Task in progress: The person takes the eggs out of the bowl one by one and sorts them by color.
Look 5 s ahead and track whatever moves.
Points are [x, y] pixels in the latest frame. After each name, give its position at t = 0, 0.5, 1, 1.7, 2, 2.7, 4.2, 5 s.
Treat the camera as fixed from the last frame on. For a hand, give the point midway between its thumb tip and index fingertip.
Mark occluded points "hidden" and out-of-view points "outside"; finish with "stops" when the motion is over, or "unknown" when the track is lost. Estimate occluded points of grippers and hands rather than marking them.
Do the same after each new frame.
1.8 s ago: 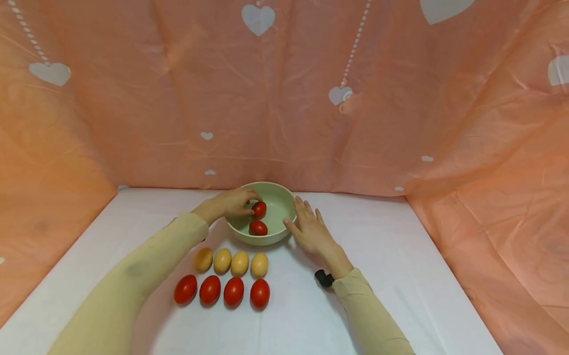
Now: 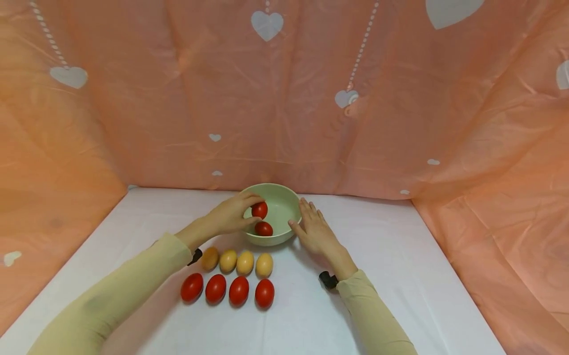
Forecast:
red egg: [260, 210] [263, 222] [275, 244] [288, 282] [287, 293] stops
left hand: [259, 211] [263, 225] [275, 248] [287, 286] [287, 298] [287, 300] [281, 248] [264, 220]

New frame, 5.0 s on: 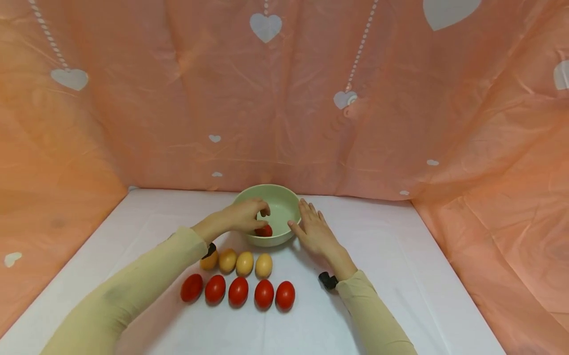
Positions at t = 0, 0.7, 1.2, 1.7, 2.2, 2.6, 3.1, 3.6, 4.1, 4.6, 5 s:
red egg: [264, 231] [266, 228] [266, 227] [265, 226] [265, 219] [267, 214] [276, 224] [295, 247] [305, 271] [309, 289] [307, 293]
left hand: [264, 221] [265, 225] [266, 227] [265, 226] [264, 219] [265, 215] [275, 226] [294, 246] [303, 272] [308, 291] [307, 296]

